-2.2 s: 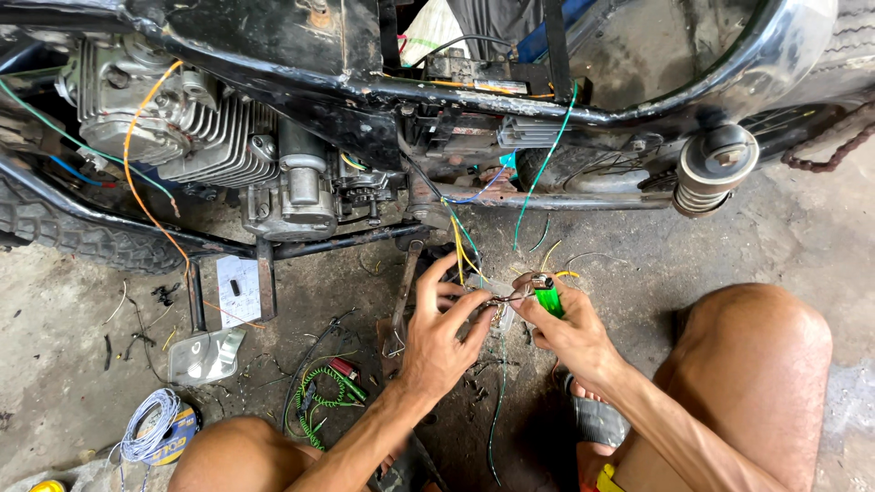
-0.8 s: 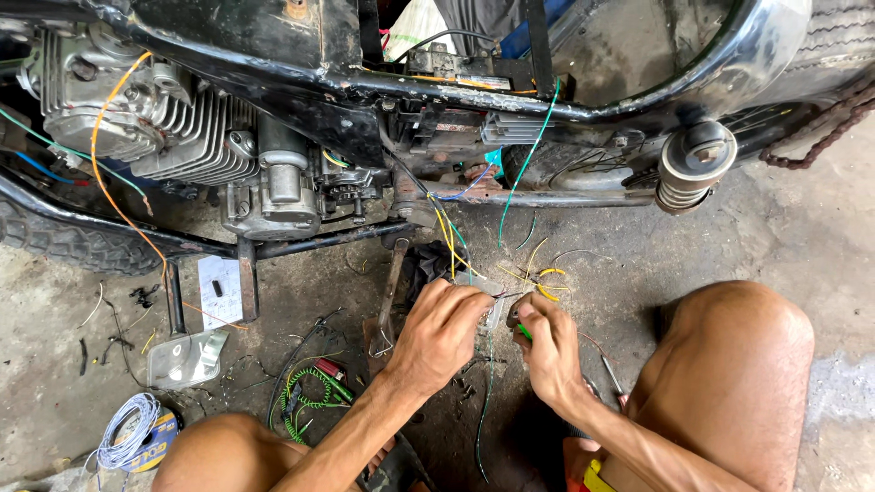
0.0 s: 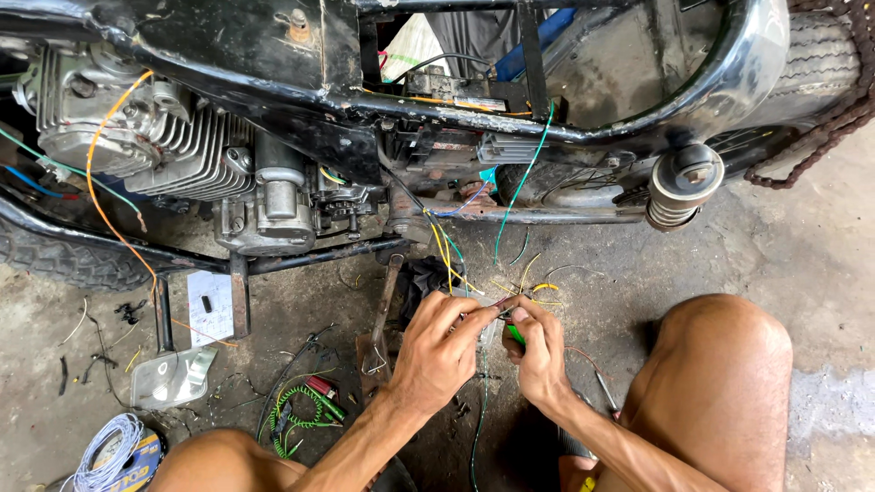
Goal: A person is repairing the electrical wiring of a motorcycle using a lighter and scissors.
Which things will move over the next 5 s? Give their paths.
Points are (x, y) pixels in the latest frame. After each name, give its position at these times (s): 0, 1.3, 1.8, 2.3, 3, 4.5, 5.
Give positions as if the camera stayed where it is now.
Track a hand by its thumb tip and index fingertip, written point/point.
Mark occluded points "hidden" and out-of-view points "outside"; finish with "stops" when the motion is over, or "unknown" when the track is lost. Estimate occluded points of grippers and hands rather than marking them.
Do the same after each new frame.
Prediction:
green lighter: (514, 329) (516, 333) (516, 334) (528, 322) (555, 306) (511, 331) (549, 316)
white connector with short wires: (498, 307) (494, 316) (492, 317) (486, 323) (475, 310) (484, 314) (485, 319)
left hand: (476, 316)/(497, 306) (485, 321)/(475, 323) (482, 321)/(476, 323) (480, 323)/(485, 319) (452, 312)/(468, 320) (475, 317)/(469, 323) (469, 320)/(471, 329)
right hand: (517, 313)/(499, 320) (521, 323)/(502, 320) (522, 323)/(503, 321) (500, 328)/(492, 316) (516, 316)/(512, 306) (510, 315)/(490, 337) (532, 315)/(529, 296)

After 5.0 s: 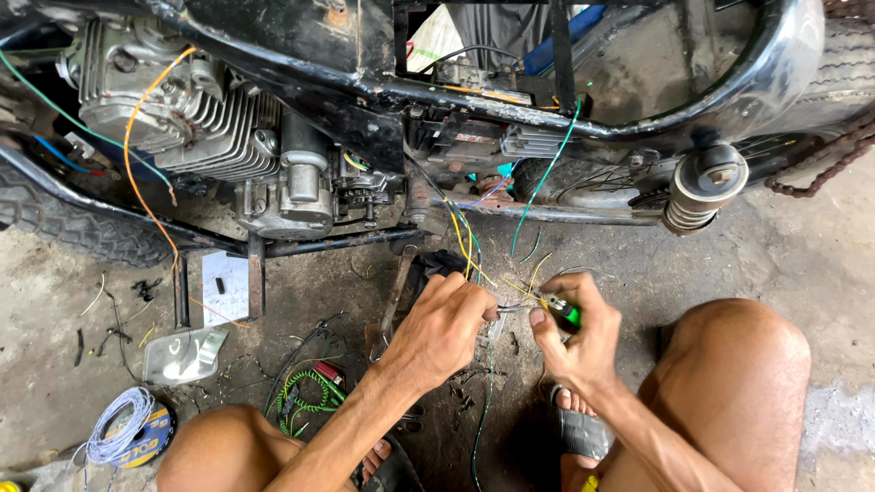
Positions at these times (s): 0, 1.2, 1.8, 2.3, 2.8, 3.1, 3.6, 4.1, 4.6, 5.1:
green lighter: (563, 312) (528, 326) (548, 316) (520, 330) (524, 326) (557, 343) (553, 344) (552, 347) (551, 318) (560, 322)
white connector with short wires: (500, 310) (498, 311) (517, 309) (500, 301) (504, 300) (504, 301) (456, 270) (494, 290) (504, 309) (513, 307)
left hand: (484, 310)/(486, 319) (470, 305)/(487, 314) (502, 304)/(498, 314) (484, 289)/(489, 298) (487, 292)/(490, 302) (487, 298)/(488, 304) (441, 263)/(449, 267) (491, 305)/(488, 296) (474, 294)/(484, 274) (468, 259)/(471, 260)
right hand: (546, 309)/(543, 291) (497, 326)/(501, 323) (523, 327)/(524, 339) (519, 311)/(518, 346) (536, 311)/(519, 337) (525, 322)/(536, 307) (538, 341)/(530, 339) (510, 330)/(510, 325) (517, 296)/(516, 296) (530, 298)/(524, 291)

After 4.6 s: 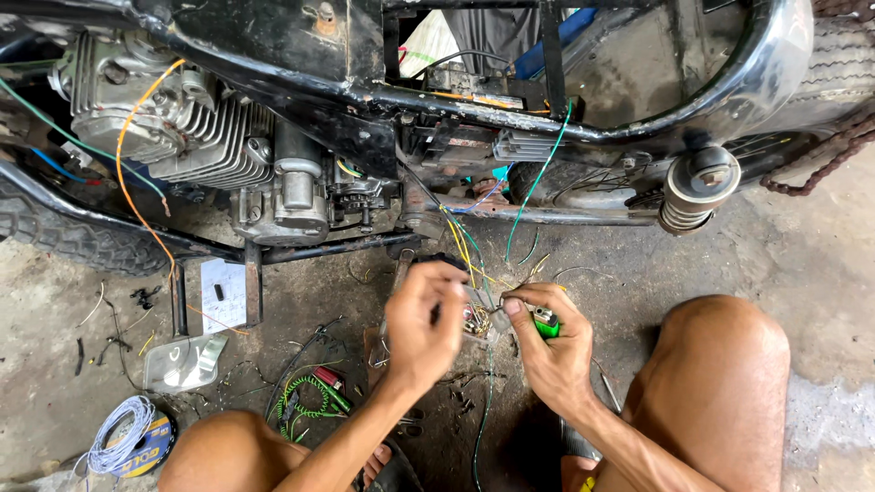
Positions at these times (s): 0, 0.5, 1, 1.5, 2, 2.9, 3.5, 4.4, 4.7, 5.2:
green lighter: (544, 323) (553, 326) (561, 314) (553, 299) (524, 292) (514, 340) (511, 315) (508, 310) stops
white connector with short wires: (498, 314) (506, 312) (512, 312) (507, 314) (497, 324) (476, 313) (472, 313) (467, 308) (467, 310) (475, 317)
left hand: (467, 300)/(476, 279) (461, 264)/(465, 265) (437, 273)/(446, 274) (466, 291)/(471, 282) (469, 292)/(477, 279) (464, 301)/(468, 300) (456, 287)/(462, 280) (450, 287)/(440, 258) (462, 291)/(468, 289) (464, 301)/(472, 299)
right hand: (510, 301)/(509, 301) (523, 303)/(517, 295) (526, 294)/(524, 290) (522, 287)/(511, 283) (500, 286)/(507, 315) (488, 319)/(480, 308) (479, 308)/(472, 299) (486, 304)/(481, 297) (488, 311)/(480, 296) (490, 302)/(483, 290)

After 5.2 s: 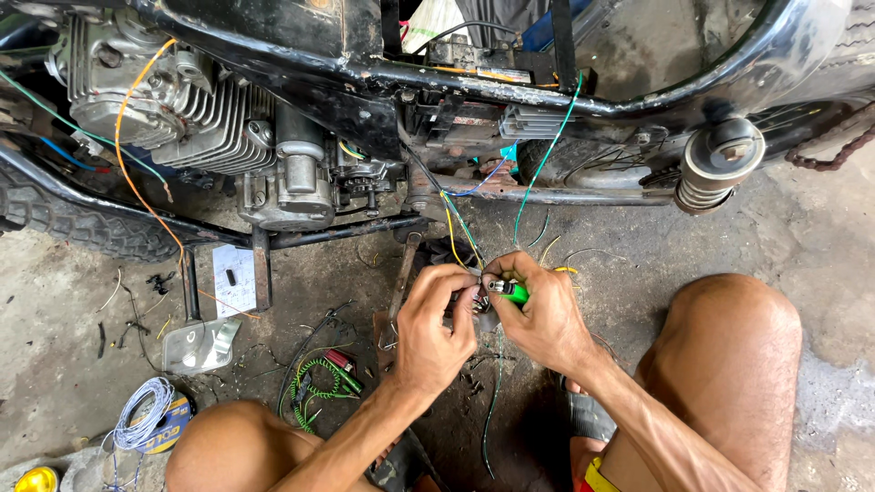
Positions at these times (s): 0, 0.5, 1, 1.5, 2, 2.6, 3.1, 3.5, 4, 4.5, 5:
green lighter: (510, 290) (513, 293) (519, 276) (514, 305) (508, 308) (500, 304) (499, 291) (486, 311) (525, 278) (503, 252) (483, 312)
white connector with short wires: (481, 301) (483, 304) (491, 315) (482, 305) (480, 302) (466, 299) (446, 319) (461, 318) (466, 317) (459, 312) (457, 317)
left hand: (469, 285)/(478, 283) (476, 299)/(477, 290) (478, 287)/(478, 284) (482, 281)/(482, 281) (474, 280)/(480, 275) (457, 273)/(468, 274) (452, 272)/(456, 282) (456, 271)/(468, 277) (458, 275)/(466, 278) (449, 269)/(458, 270) (449, 267)/(461, 272)
right hand: (496, 285)/(490, 273) (496, 287)/(487, 280) (487, 281)/(482, 287) (493, 287)/(491, 281) (491, 283)/(488, 281) (479, 281)/(480, 275) (464, 285)/(454, 271) (481, 288)/(467, 270) (481, 285)/(477, 265) (471, 278)/(469, 279) (477, 288)/(478, 289)

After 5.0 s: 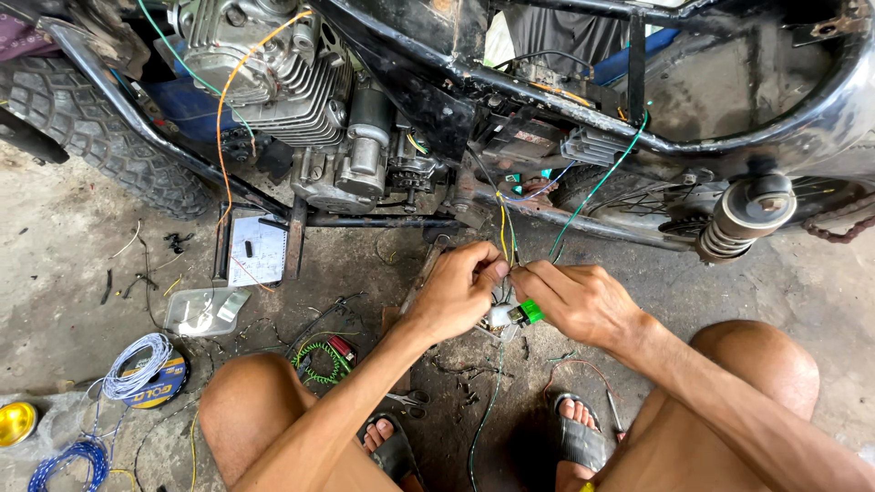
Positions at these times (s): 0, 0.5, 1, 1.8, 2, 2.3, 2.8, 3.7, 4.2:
green lighter: (526, 312) (557, 270) (551, 257) (553, 264) (545, 281) (527, 305) (567, 264) (577, 267) (557, 272)
white connector with short wires: (499, 313) (503, 311) (500, 304) (510, 294) (511, 293) (500, 309) (510, 306) (511, 302) (518, 293)
left hand: (498, 265)/(507, 273) (511, 264)/(511, 274) stops
right hand: (525, 288)/(523, 291) (526, 263)/(519, 278) (517, 279)/(519, 278) (525, 271)/(524, 277) (525, 282)/(528, 285) (530, 289)/(521, 277) (533, 261)/(522, 274) (539, 267)/(536, 294) (528, 277)/(533, 284)

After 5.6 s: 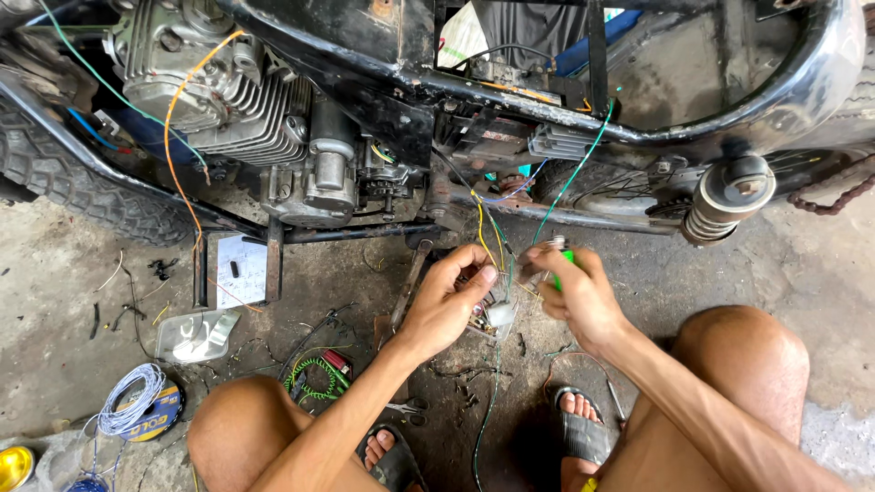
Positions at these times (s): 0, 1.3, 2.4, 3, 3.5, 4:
green lighter: (561, 262) (548, 285) (539, 287) (545, 282) (564, 296) (539, 310)
left hand: (491, 268)/(495, 278) (490, 285)/(494, 281) stops
right hand: (531, 258)/(525, 260) (516, 304)/(519, 292) (514, 299)/(509, 297) (515, 299)/(508, 294) (524, 291)/(531, 278) (512, 294)/(512, 290)

